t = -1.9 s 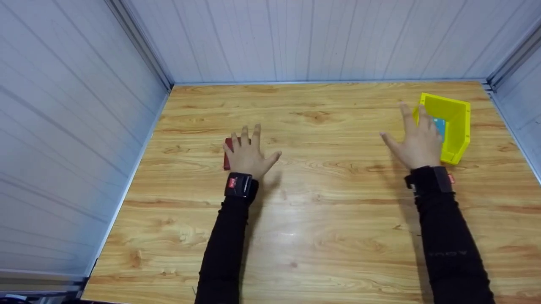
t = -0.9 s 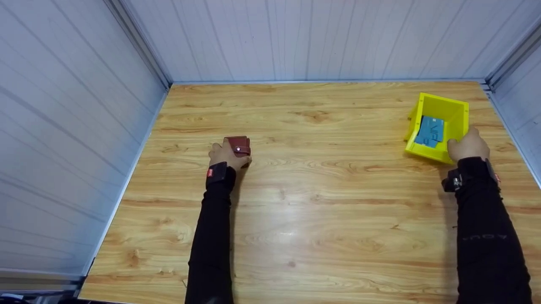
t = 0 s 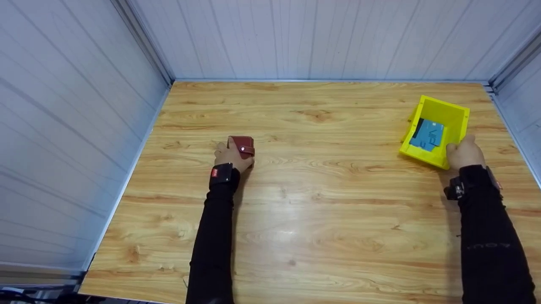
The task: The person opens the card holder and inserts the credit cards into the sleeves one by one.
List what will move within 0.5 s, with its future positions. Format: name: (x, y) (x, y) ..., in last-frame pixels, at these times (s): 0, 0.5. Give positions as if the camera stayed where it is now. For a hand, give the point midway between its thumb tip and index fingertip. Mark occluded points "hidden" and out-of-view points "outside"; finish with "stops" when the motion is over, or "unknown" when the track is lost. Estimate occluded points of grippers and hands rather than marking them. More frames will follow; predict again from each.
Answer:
red leather card holder: (243, 149) (256, 158)
yellow plastic bin: (435, 132) (422, 136)
left hand: (238, 145) (252, 154)
right hand: (458, 141) (441, 144)

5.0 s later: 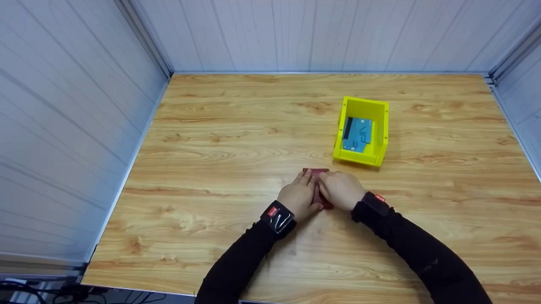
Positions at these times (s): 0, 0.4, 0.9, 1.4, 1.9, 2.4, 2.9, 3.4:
red leather card holder: (318, 188) (319, 189) (320, 188) (321, 188) (320, 186) (318, 189) (307, 186) (306, 186)
left hand: (316, 189) (315, 189) (317, 192) (324, 192) (332, 195) (313, 182) (287, 181) (288, 185)
right hand: (318, 182) (333, 177) (350, 187) (346, 188) (344, 188) (344, 189) (344, 189) (342, 185)

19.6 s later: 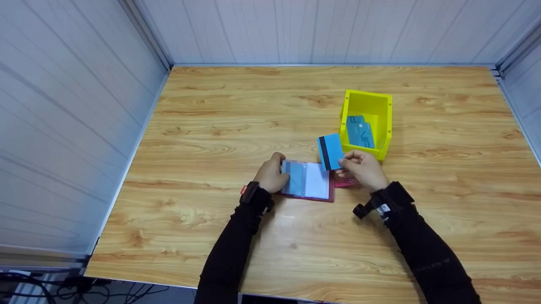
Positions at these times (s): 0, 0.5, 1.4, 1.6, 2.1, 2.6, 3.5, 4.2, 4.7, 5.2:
blue credit card: (330, 152) (315, 169) (312, 178) (311, 178) (306, 178) (298, 179) (299, 179) (294, 179) (297, 180) (300, 180)
left hand: (283, 164) (281, 166) (282, 166) (283, 166) (283, 165) (287, 164) (286, 165) (286, 163) (287, 168) (298, 174)
right hand: (337, 160) (322, 173) (317, 176) (315, 176) (310, 177) (299, 176) (312, 167) (315, 167) (321, 177) (321, 175)

